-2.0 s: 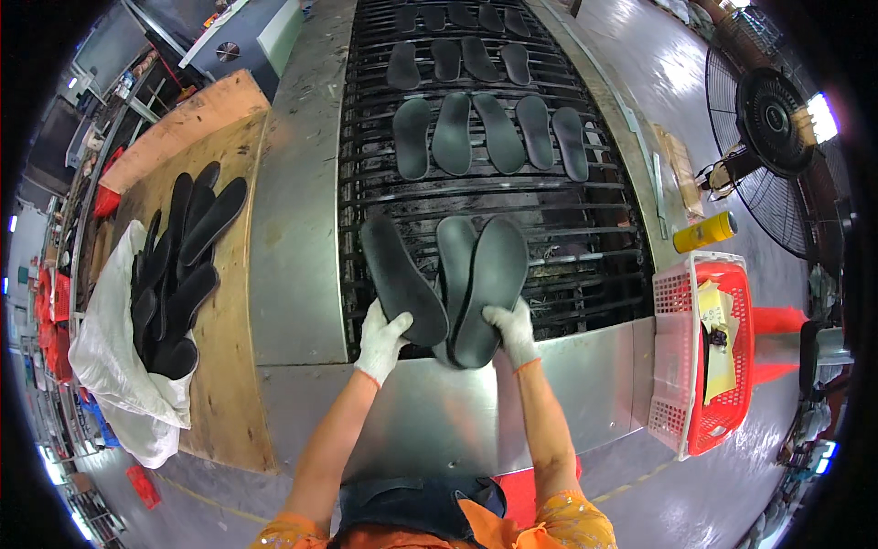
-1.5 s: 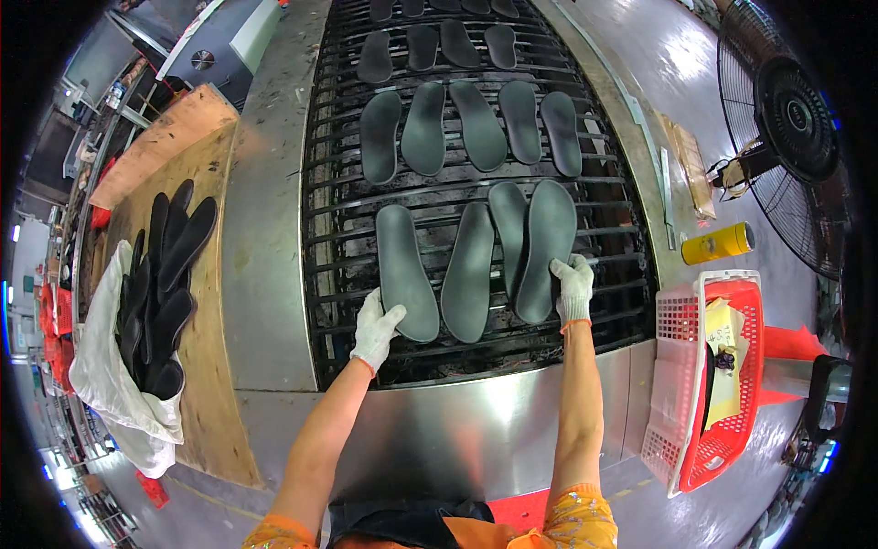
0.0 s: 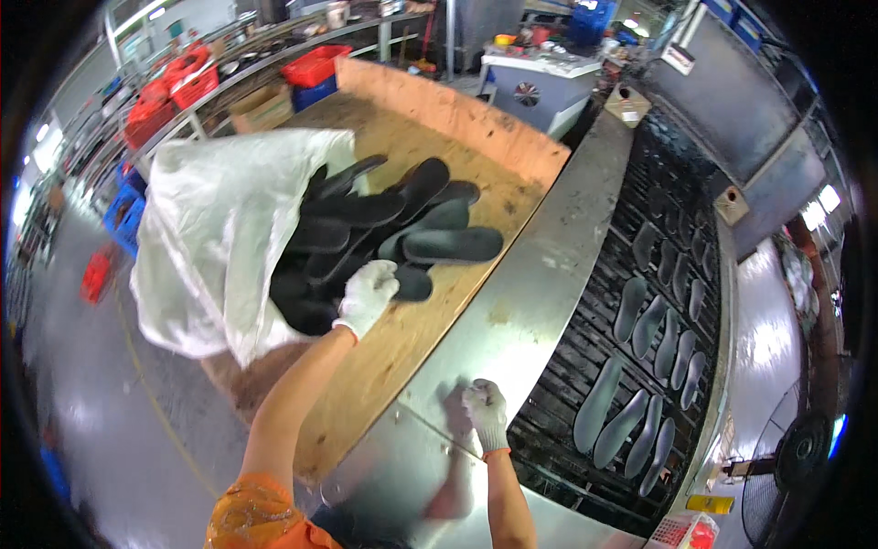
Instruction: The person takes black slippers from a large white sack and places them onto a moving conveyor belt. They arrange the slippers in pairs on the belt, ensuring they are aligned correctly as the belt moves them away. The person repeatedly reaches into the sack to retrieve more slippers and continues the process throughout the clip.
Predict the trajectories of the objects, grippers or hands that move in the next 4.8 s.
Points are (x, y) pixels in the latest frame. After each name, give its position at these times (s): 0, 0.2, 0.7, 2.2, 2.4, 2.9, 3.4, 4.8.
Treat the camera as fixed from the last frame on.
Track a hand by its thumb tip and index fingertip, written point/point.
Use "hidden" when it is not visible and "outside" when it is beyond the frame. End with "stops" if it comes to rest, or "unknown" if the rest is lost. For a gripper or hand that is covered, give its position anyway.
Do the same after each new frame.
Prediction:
black slipper sole: hidden hidden hidden (394, 295) (394, 295) (394, 295) (399, 290) (466, 305)
black slipper sole: (417, 189) (404, 181) (412, 185) (454, 287) (454, 287) (454, 287) (454, 287) (466, 273)
black slipper sole: (451, 246) (451, 246) (435, 233) (480, 415) stops
black slipper sole: (428, 225) (428, 225) (428, 225) (428, 225) (428, 225) (428, 225) (428, 225) (440, 378)
black slipper sole: hidden hidden hidden (332, 401) (331, 414) (340, 427) (474, 385) hidden
left hand: (390, 283)/(389, 267) (380, 215)/(375, 197) (404, 214)/(393, 185) (386, 401)/(387, 392) (369, 391)/(369, 380) (333, 421)/(318, 396) (380, 317)/(371, 282) (447, 311)/(448, 296)
right hand: (464, 393)/(472, 383) (432, 342)/(441, 339) (409, 274)/(424, 279) (341, 435)/(367, 422) (352, 443)/(366, 430) (334, 438)/(350, 427) (461, 385)/(473, 380) (430, 381)/(458, 383)

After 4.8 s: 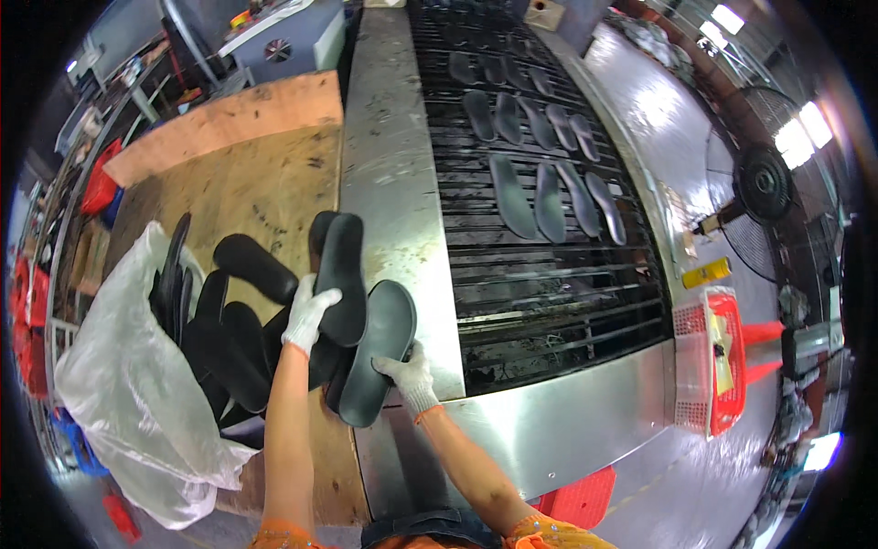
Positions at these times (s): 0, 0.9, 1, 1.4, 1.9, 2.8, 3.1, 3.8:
black slipper sole: (343, 277) (404, 439) (404, 442) (471, 431) (556, 313) (519, 285) (503, 269) (503, 269)
black slipper sole: (321, 250) (390, 397) (389, 397) (452, 388) (544, 276) (540, 256) stops
black slipper sole: (377, 353) hidden hidden hidden hidden (608, 254) stops
black slipper sole: hidden (460, 456) (462, 459) (534, 423) (621, 298) (643, 250) (636, 265) (627, 263)
left hand: (334, 295)/(327, 279) (396, 455)/(375, 430) (395, 458)/(372, 434) (451, 446)/(430, 425) (527, 327)/(513, 314) (486, 306)/(473, 298) (484, 325)/(474, 318) (269, 407)/(248, 407)
right hand: (372, 362)/(400, 341) (451, 433)/(459, 409) (447, 440)/(454, 415) (498, 416)/(495, 397) (585, 305)/(579, 294) (617, 273)/(631, 263) (620, 288)/(632, 279) (426, 348)/(420, 324)

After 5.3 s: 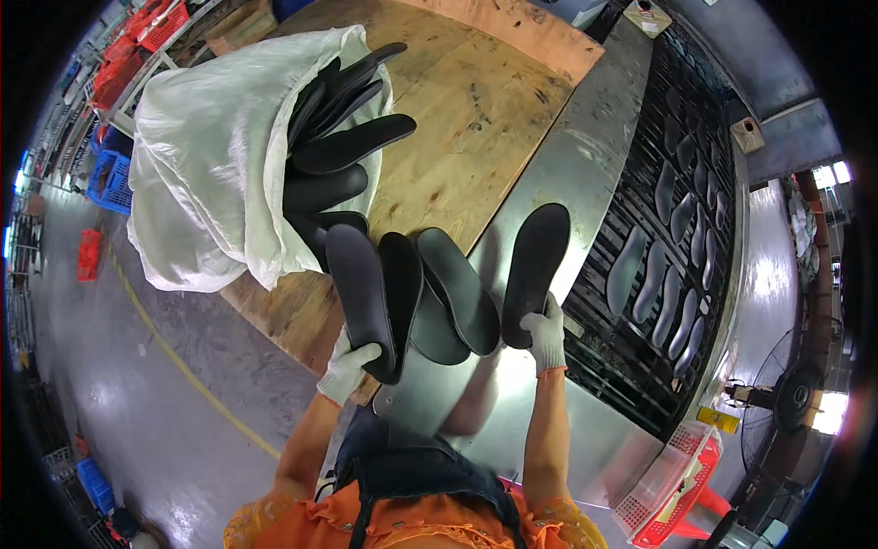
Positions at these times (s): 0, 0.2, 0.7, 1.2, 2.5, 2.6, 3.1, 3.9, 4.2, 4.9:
black slipper sole: (359, 295) (361, 304) (362, 304) (410, 348) (603, 329) (600, 325) (606, 322) (612, 306) stops
black slipper sole: (399, 295) (401, 300) (401, 301) (437, 348) (637, 338) stops
black slipper sole: (460, 288) (460, 288) (425, 292) (486, 363) (664, 382) (671, 372) stops
black slipper sole: (535, 272) (473, 280) (452, 300) (490, 356) (666, 386) (665, 386) (683, 384) (681, 374) stops
left hand: (378, 351)/(370, 314) (384, 351)/(371, 319) (382, 349)/(373, 313) (402, 385)/(403, 347) (573, 349)/(572, 333) (571, 344)/(567, 329) (572, 346)/(568, 327) (541, 347)/(538, 333) (549, 350)/(543, 337) (475, 340)/(469, 325)
right hand: (524, 315)/(526, 288) (487, 314)/(493, 293) (437, 332)/(442, 307) (460, 377)/(466, 359) (645, 392)/(646, 389) (648, 396)/(647, 396) (648, 389)/(669, 391) (656, 386)/(656, 388) (658, 395)/(656, 398) (620, 412)/(627, 411)

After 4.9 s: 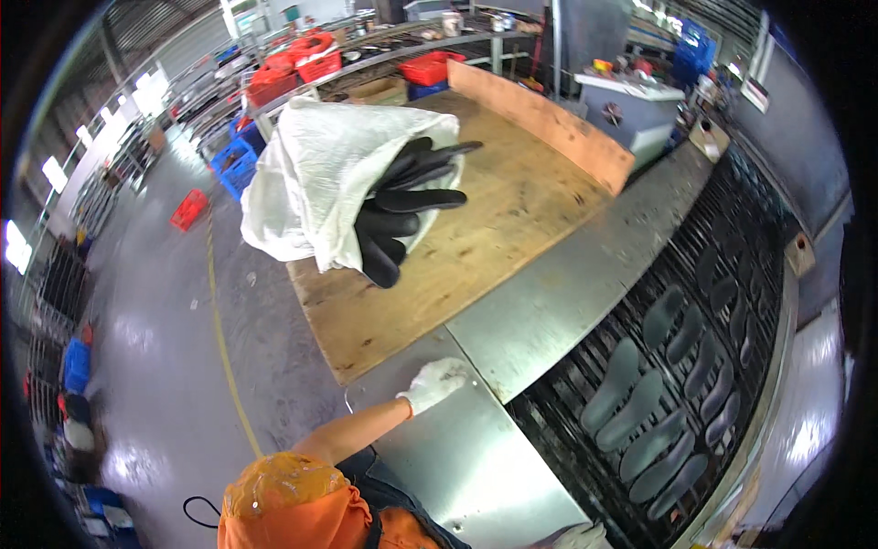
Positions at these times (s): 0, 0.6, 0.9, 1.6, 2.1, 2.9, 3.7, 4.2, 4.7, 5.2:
large white woven sack: (322, 176) (333, 185) (322, 166) (411, 138) (520, 169) (513, 118) (489, 144) (509, 230) (251, 266) (225, 296)
left hand: (462, 379)/(463, 367) (271, 230)/(260, 237) (275, 172)/(276, 167) (325, 180)/(332, 135) (384, 181)/(392, 177) (332, 116)/(355, 62) (351, 23)/(371, 14) (320, 200)/(349, 159) (249, 290)/(251, 277) (249, 347)/(243, 339)
right hand: (593, 521)/(602, 523) (509, 438)/(523, 439) (428, 318)/(455, 306) (478, 207)/(517, 189) (609, 143)/(665, 127) (604, 4)/outside (425, 110)/(462, 83) (531, 123)/(575, 108) (277, 318)/(292, 288) (259, 309)/(253, 316)

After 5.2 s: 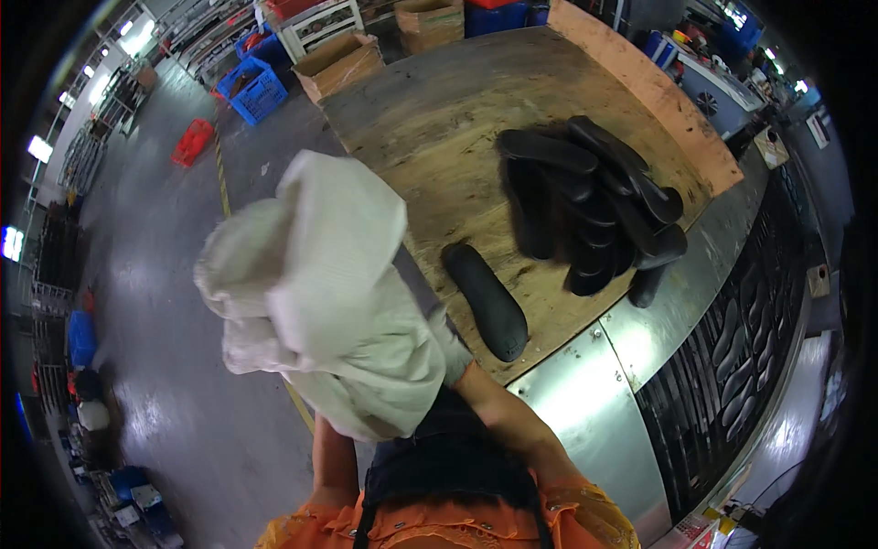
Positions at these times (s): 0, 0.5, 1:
large white woven sack: (327, 295) (351, 322) (371, 314)
left hand: (343, 341)/(324, 325) (368, 371)/(359, 352) (365, 353)/(377, 349)
right hand: (412, 325)/(382, 323) (367, 349)/(364, 338) (379, 366)/(371, 352)

